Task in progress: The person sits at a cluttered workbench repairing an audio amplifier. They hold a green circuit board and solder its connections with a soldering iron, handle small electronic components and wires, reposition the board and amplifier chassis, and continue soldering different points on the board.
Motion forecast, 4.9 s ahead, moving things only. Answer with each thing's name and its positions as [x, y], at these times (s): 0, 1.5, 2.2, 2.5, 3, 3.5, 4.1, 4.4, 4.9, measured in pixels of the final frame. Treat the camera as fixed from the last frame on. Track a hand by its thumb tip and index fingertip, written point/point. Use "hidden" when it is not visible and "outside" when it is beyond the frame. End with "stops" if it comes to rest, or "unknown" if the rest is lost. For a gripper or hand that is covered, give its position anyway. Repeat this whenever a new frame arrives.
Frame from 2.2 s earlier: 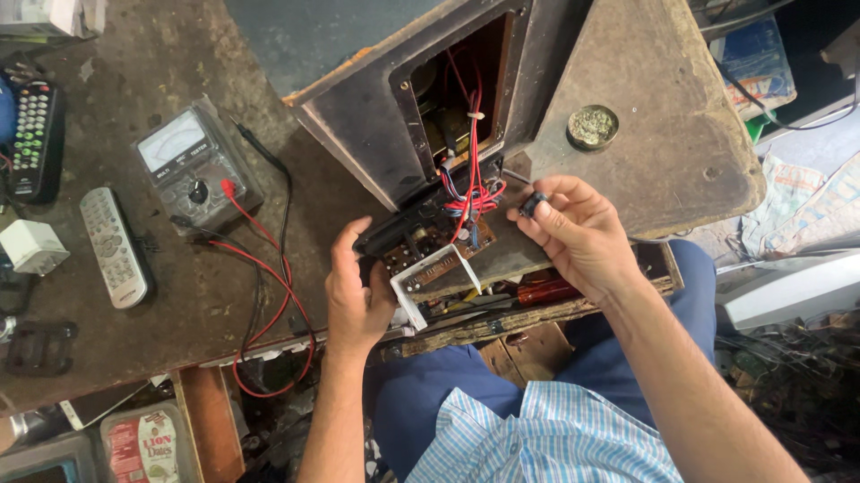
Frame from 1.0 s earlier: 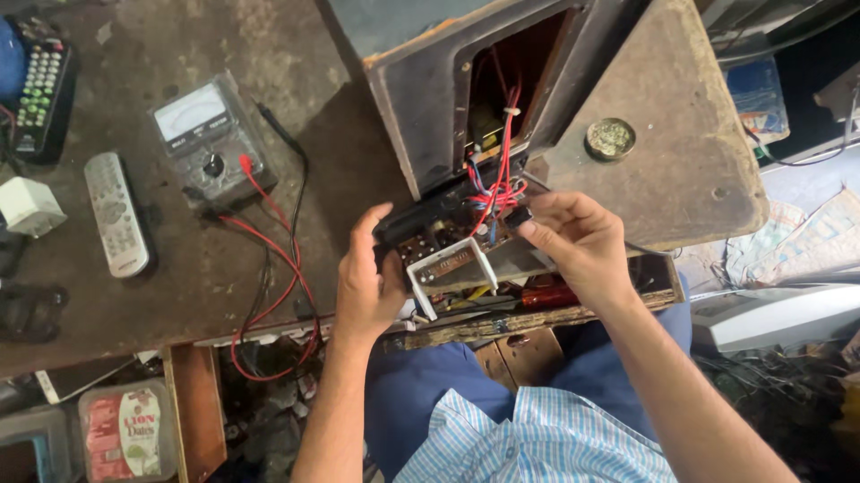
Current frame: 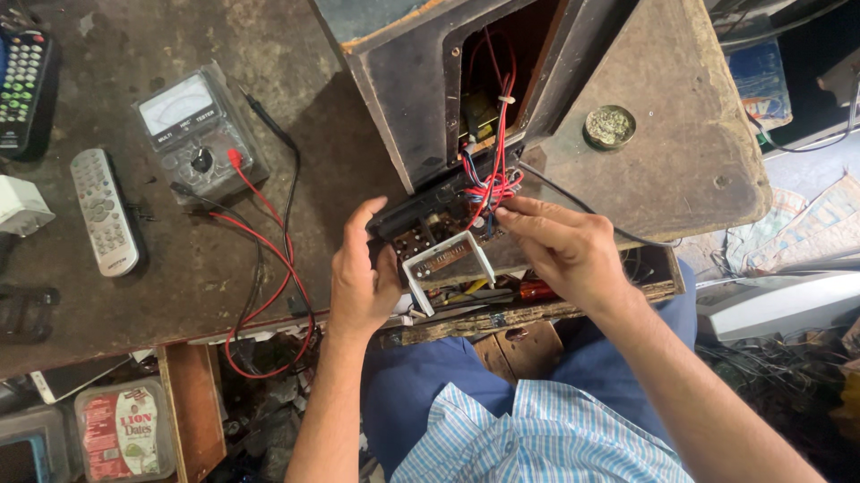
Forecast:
small black cylindrical capacitor: [493, 219] [525, 215] [506, 214] [503, 214] [503, 213] [499, 215] [505, 212] [516, 211] [499, 214]
left hand: [385, 247]/[376, 198] [381, 252]/[349, 181] [380, 251]/[353, 178] stops
right hand: [524, 230]/[505, 213] [539, 223]/[534, 200] [513, 224]/[552, 226] [511, 225]/[549, 235] [509, 224]/[549, 238] [508, 228]/[547, 238] [510, 223]/[535, 217] [524, 219]/[558, 214] [507, 227]/[541, 230]

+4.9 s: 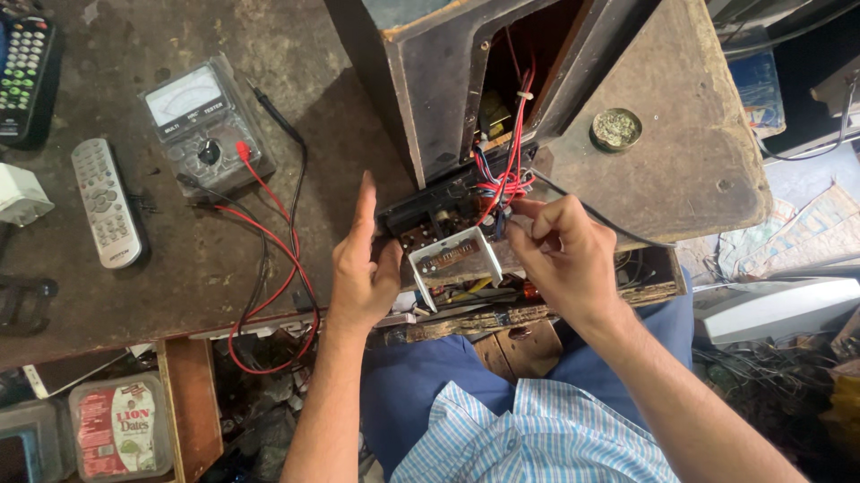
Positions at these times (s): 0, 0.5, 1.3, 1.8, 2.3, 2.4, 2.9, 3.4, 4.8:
small black cylindrical capacitor: [505, 213] [506, 214] [503, 216] [531, 214] [549, 212] [536, 214] [512, 215] [505, 214] [504, 217]
right hand: [514, 226]/[548, 230] [520, 227]/[521, 214] [517, 230]/[516, 217] [547, 222]/[545, 205] [568, 218]/[565, 194] [553, 221]/[555, 198] [523, 223]/[524, 204] [517, 226]/[512, 206] [529, 239]/[514, 218]

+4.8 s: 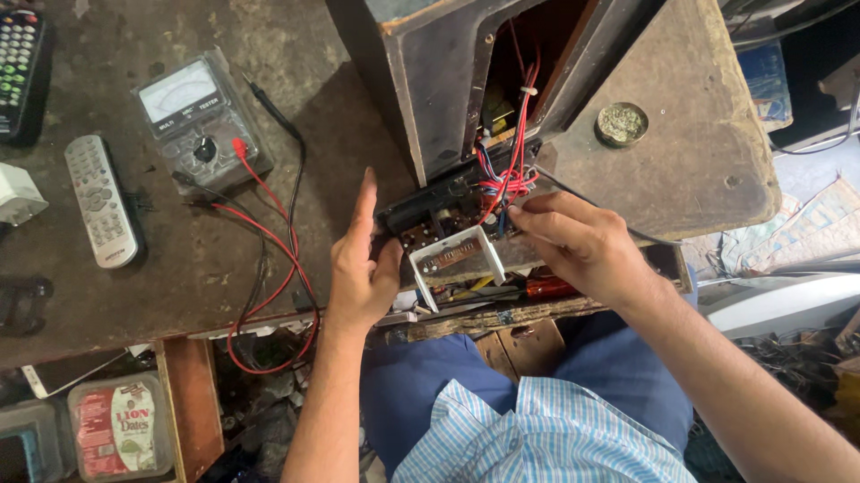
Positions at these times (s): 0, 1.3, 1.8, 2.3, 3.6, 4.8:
amplifier circuit board with black panel and heat sink: [446, 231] [454, 230] [452, 230] [450, 230] [477, 211] [543, 217]
small black cylindrical capacitor: [507, 215] [510, 216] [508, 216] [507, 216] [481, 282] [503, 294]
left hand: [388, 247]/[367, 170] [392, 246]/[371, 172] [392, 245]/[371, 169] [390, 244]/[370, 170] [475, 293]/[470, 262] [505, 305]/[503, 279]
right hand: [532, 238]/[516, 216] [525, 222]/[525, 211] [527, 227]/[522, 215] [523, 219]/[517, 205] [547, 255]/[526, 235] [537, 278]/[569, 203]

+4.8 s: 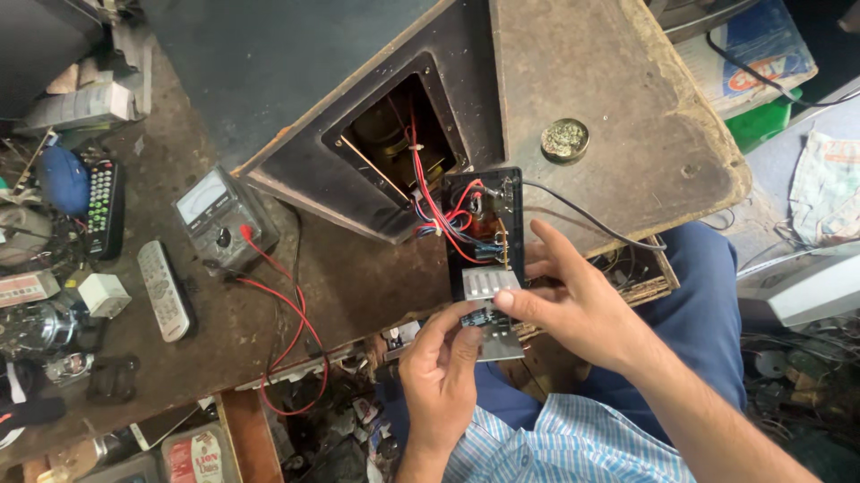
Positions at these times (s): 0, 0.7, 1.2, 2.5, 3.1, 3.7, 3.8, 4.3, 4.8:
amplifier circuit board with black panel and heat sink: [486, 244] [475, 228] [466, 214] [463, 223] [465, 222] [468, 231] [469, 231] [459, 238] [453, 241]
small black cylindrical capacitor: [476, 318] [462, 324] [432, 264] [470, 243] [472, 242] [462, 235] [462, 235] [450, 246] [458, 245]
left hand: [478, 328]/[476, 304] [458, 339]/[454, 310] [436, 283]/[418, 251] [462, 252]/[462, 225] [456, 255]/[459, 240] [456, 237]/[453, 216] [452, 235]/[452, 217] [441, 256]/[432, 228] [442, 263]/[442, 226]
right hand: [503, 299]/[536, 220] [490, 315]/[521, 205] [509, 291]/[515, 166] [467, 327]/[467, 215] [462, 330]/[460, 213] [463, 332]/[459, 214] [462, 334]/[460, 214] [461, 335]/[459, 216] [459, 341]/[458, 222]

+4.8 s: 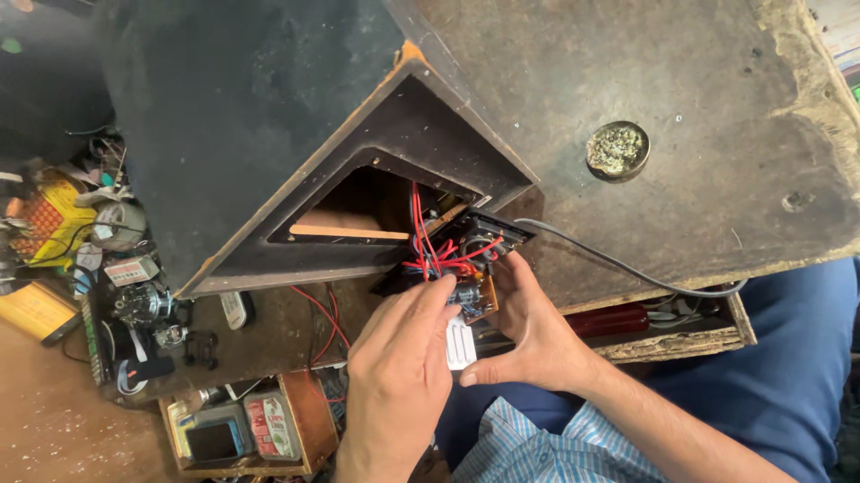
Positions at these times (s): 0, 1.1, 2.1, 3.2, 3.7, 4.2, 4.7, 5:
amplifier circuit board with black panel and heat sink: [470, 272] [474, 283] [477, 283] [475, 283] [471, 290] [465, 299] stops
small black cylindrical capacitor: [464, 294] [475, 310] [478, 315] [477, 315] [476, 321] stops
left hand: [447, 312]/[445, 275] [453, 344]/[453, 295] [451, 341]/[457, 298] [456, 335]/[466, 297] [453, 339]/[463, 300] [457, 341]/[452, 304] [446, 343]/[458, 299] [453, 344]/[459, 295]
right hand: [470, 382]/[487, 237] [470, 394]/[490, 259] [462, 396]/[481, 257] [460, 395]/[478, 261] [458, 397]/[478, 262] stops

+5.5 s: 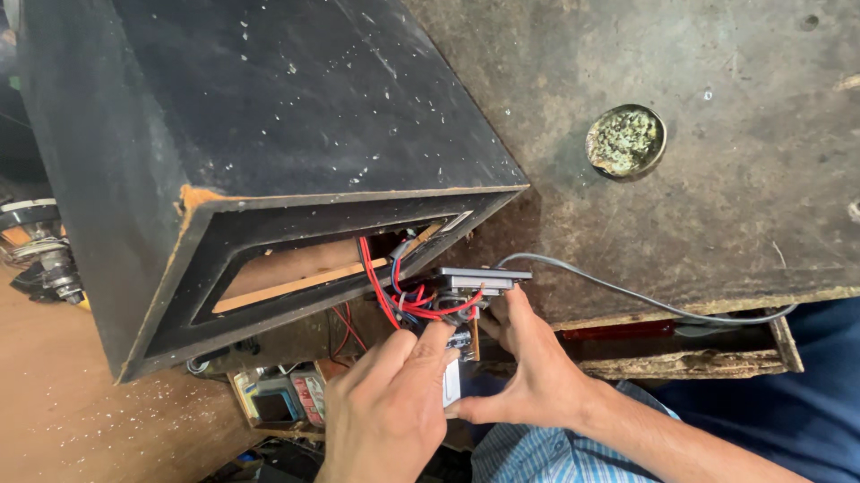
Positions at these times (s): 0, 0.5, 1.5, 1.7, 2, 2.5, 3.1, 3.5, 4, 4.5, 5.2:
amplifier circuit board with black panel and heat sink: [461, 317] [461, 317] [426, 327] [426, 327] [426, 327] [422, 334] [406, 352] [404, 338] [380, 353] [407, 334] [417, 326]
small black cylindrical capacitor: [460, 341] [460, 340] [536, 424] [573, 397] hidden hidden hidden hidden [668, 318] [585, 297] [569, 272]
left hand: [446, 360]/[447, 312] [446, 357]/[446, 317] [493, 455]/[473, 449] [496, 468]/[452, 452] [405, 396]/[398, 366] [430, 366]/[469, 322] [399, 368]/[450, 306] [434, 354]/[459, 315] [450, 362]/[454, 289] [494, 332]/[482, 290] [506, 319]/[498, 289]
right hand: [453, 414]/[472, 270] [454, 413]/[474, 273] [571, 437]/[561, 368] [587, 408]/[575, 369] [634, 300]/[633, 294] [551, 279]/[548, 248] [549, 289]/[541, 262] [550, 259]/[537, 235] [662, 337]/[686, 276] [589, 317]/[592, 279] [586, 290]/[581, 257]

